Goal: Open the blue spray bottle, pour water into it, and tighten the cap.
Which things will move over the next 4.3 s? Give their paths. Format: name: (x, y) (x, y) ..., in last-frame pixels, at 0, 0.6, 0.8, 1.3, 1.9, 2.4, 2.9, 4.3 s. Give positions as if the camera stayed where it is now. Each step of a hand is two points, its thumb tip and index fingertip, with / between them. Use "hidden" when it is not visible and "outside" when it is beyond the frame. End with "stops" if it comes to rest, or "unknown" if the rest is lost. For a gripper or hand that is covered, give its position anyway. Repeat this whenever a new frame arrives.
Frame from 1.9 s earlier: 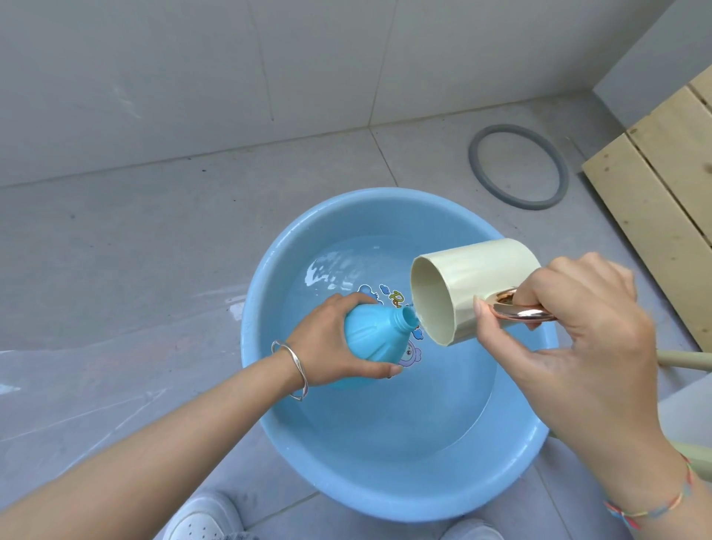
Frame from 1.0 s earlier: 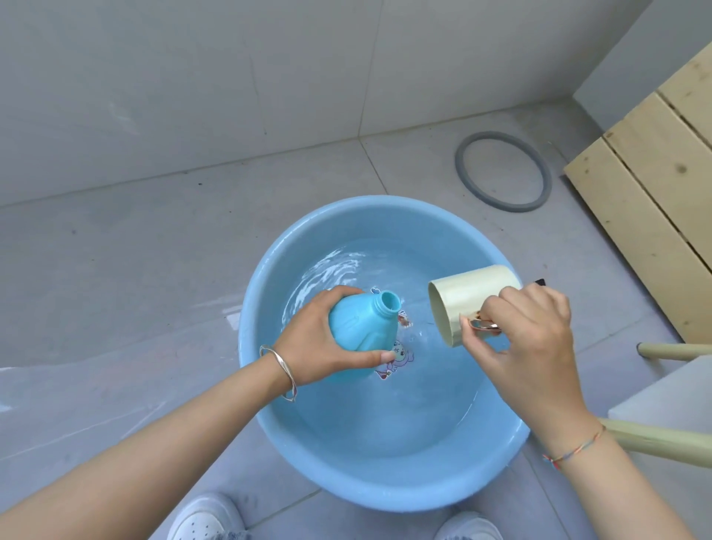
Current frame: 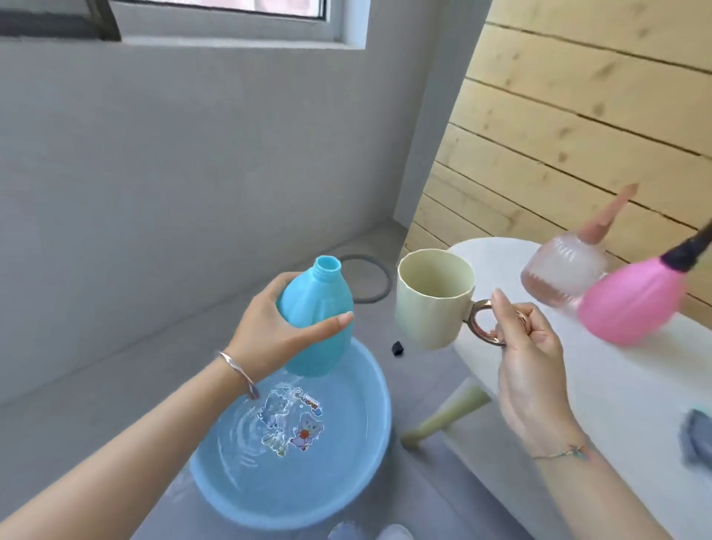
blue spray bottle body: (316, 317) (500, 329) (550, 340) (685, 403) outside outside outside outside
cream mug with gold ring handle: (434, 297) (674, 356) (688, 371) outside stops
left hand: (347, 322)/(324, 284) (560, 340)/(498, 286) (622, 354)/(545, 292) outside/(677, 340) outside outside outside outside
right hand: (498, 290)/(509, 323) (640, 344)/(644, 371) (634, 357)/(642, 387) outside outside outside outside outside

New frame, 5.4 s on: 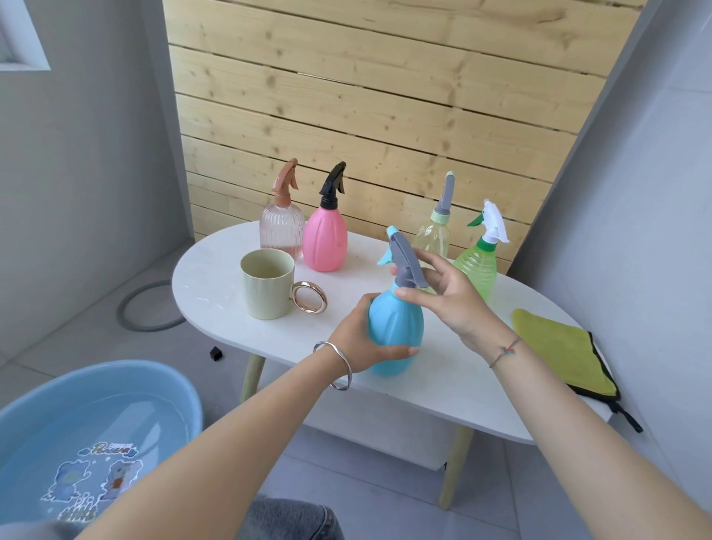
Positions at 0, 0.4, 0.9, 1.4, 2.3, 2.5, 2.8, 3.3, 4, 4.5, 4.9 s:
blue spray bottle body: (395, 330) (394, 330) (395, 330) (394, 330) (394, 330) (394, 331) (394, 331) (402, 327) (397, 322) (372, 250) (367, 247)
gray and blue spray head: (404, 259) (415, 261) (422, 275) (413, 277) (414, 276) (415, 275) (413, 275) (417, 268) (415, 255) (388, 193) (381, 193)
left hand: (414, 348)/(386, 298) (415, 347)/(387, 296) (417, 347)/(388, 298) (414, 349)/(387, 300) (410, 348)/(390, 300) (409, 351)/(391, 301) (408, 350)/(392, 303) (372, 314)/(359, 295) (342, 232)/(346, 248) (323, 203)/(314, 212) (331, 211)/(319, 224)
right hand: (392, 294)/(400, 252) (391, 289)/(431, 242) (469, 278)/(444, 264) (429, 265)/(414, 239) (453, 265)/(414, 257) (405, 296)/(391, 277) (397, 298)/(390, 286) (411, 292)/(409, 273) (399, 290)/(403, 271) (368, 218)/(378, 210) (361, 213)/(373, 211)

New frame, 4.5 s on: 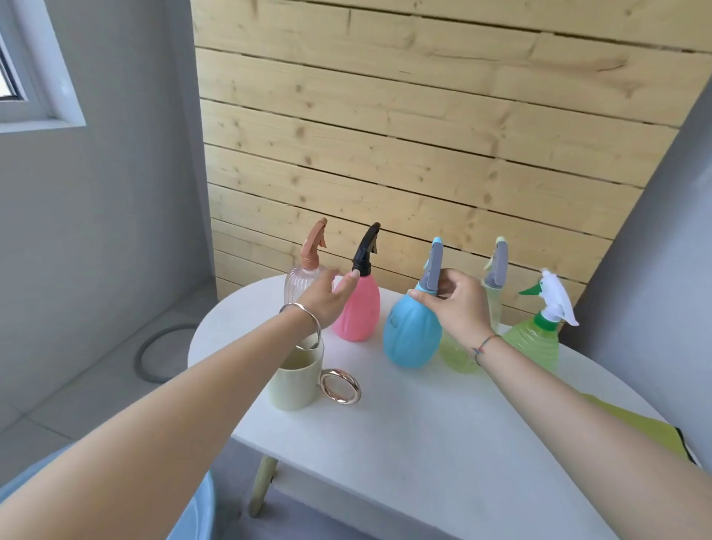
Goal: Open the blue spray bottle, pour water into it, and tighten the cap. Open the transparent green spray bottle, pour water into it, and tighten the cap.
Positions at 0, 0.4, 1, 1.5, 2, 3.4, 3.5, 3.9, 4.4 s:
transparent green spray bottle body: (467, 340) (467, 340) (467, 340) (474, 343) (520, 420) (486, 426) (482, 427) (487, 425) (479, 432)
gray and pale green spray head: (496, 264) (496, 264) (496, 264) (510, 270) (567, 296) (551, 279) (550, 279) (562, 273) (541, 277)
left hand: (356, 273)/(344, 278) (364, 279)/(349, 288) (381, 284)/(368, 291) (451, 334)/(426, 310) (548, 426)/(493, 377) (481, 339)/(495, 352) (496, 345)/(487, 352) (517, 355)/(481, 347) (509, 362)/(480, 364)
right hand: (407, 291)/(419, 282) (397, 281)/(410, 277) (462, 296)/(485, 294) (484, 295)/(493, 290) (562, 332)/(526, 317) (535, 307)/(492, 302) (527, 309)/(490, 302) (528, 300)/(495, 303) (518, 304)/(483, 305)

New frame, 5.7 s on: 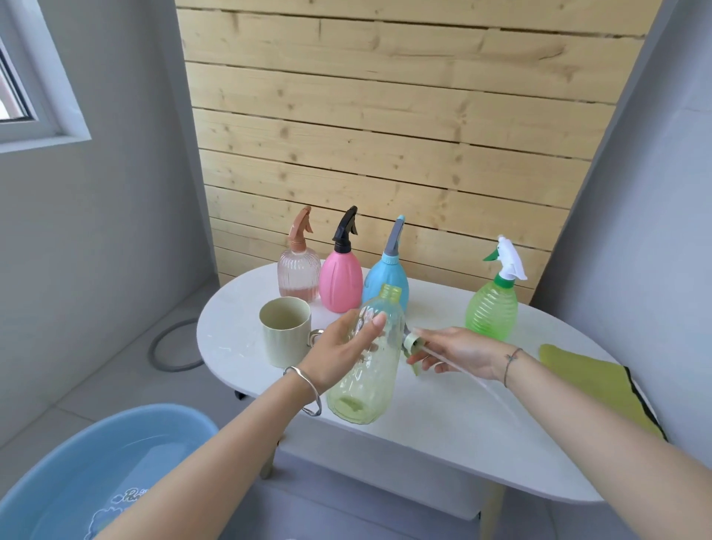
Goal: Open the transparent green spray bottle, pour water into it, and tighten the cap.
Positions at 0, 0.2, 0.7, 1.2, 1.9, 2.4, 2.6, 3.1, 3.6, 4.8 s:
cream mug with gold ring handle: (286, 331) (286, 331) (286, 331) (277, 335) (99, 453) (135, 478) (129, 483) (110, 483) (74, 465) (67, 468)
transparent green spray bottle body: (367, 359) (360, 364) (349, 371) (224, 398) (5, 515) (25, 533) (31, 536) (33, 536) (45, 534) (71, 535)
gray and pale green spray head: (412, 344) (402, 353) (393, 359) (393, 359) hidden hidden hidden hidden hidden hidden
left hand: (383, 313)/(387, 313) (374, 322)/(378, 323) (359, 332)/(360, 341) (237, 353)/(233, 363) (32, 477)/(21, 471) (49, 499)/(39, 499) (44, 507)/(42, 502) (52, 510)/(38, 511) (75, 516)/(66, 498) (97, 527)/(81, 509)
right hand: (413, 329)/(408, 350) (397, 341)/(400, 356) (393, 342)/(401, 343) (321, 332)/(318, 350) (131, 407)/(146, 419) (147, 456)/(161, 461) (143, 465)/(155, 470) (154, 449)/(166, 454) (128, 431)/(154, 432) (118, 437)/(136, 434)

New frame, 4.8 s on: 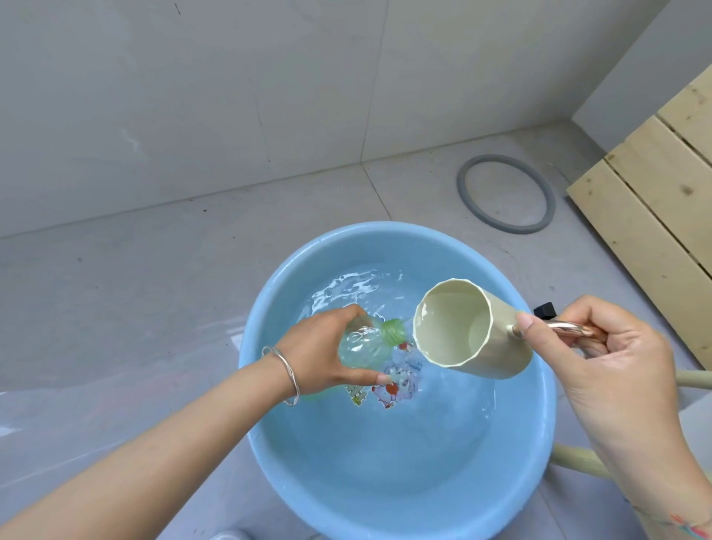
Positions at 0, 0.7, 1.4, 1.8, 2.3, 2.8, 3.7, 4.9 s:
cream mug with gold ring handle: (472, 330) (476, 321) (474, 317) (471, 313) (468, 305) (470, 304) (434, 373) (464, 333)
transparent green spray bottle body: (358, 351) (360, 357) (363, 361) (365, 363) (365, 365) (364, 363) (343, 354) (358, 359)
right hand: (514, 314)/(551, 339) (512, 312)/(547, 334) (498, 313)/(535, 337) (487, 315)/(524, 342) (475, 316)/(508, 347) (477, 317)/(509, 349) (434, 351)/(461, 376) (523, 317)/(549, 355)

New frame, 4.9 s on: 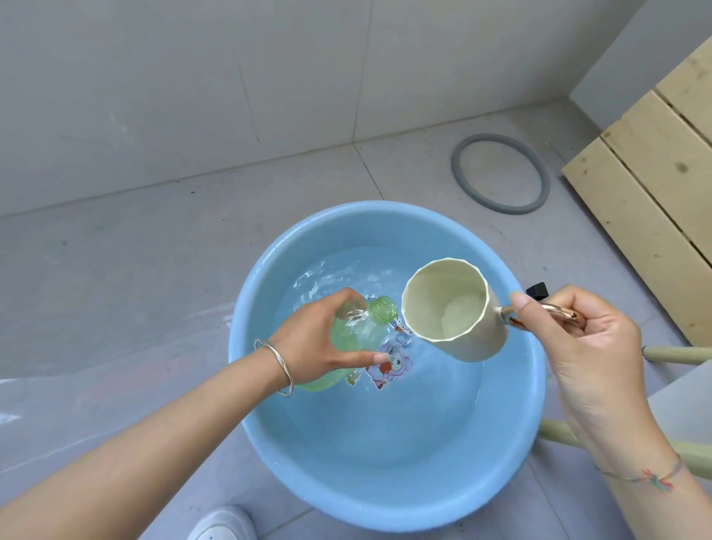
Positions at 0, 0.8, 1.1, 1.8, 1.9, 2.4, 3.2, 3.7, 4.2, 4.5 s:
cream mug with gold ring handle: (455, 310) (461, 306) (462, 306) (467, 303) (468, 302) (467, 300) (454, 290) (460, 295) (449, 348) (451, 352)
transparent green spray bottle body: (349, 338) (351, 340) (352, 342) (358, 349) (357, 349) (358, 351) (359, 351) (355, 350) stops
left hand: (388, 359)/(368, 314) (390, 366)/(367, 318) (391, 366)/(368, 318) (396, 374)/(372, 324) (396, 373)/(372, 323) (394, 373)/(372, 324) (396, 374)/(371, 325) (389, 368)/(367, 322) stops
right hand: (514, 292)/(539, 330) (506, 289)/(539, 317) (511, 291)/(539, 319) (506, 290)/(543, 320) (502, 289)/(538, 320) (489, 292)/(526, 321) (462, 294)/(494, 327) (493, 286)/(524, 316) (455, 335)/(484, 352) (455, 336)/(483, 353)

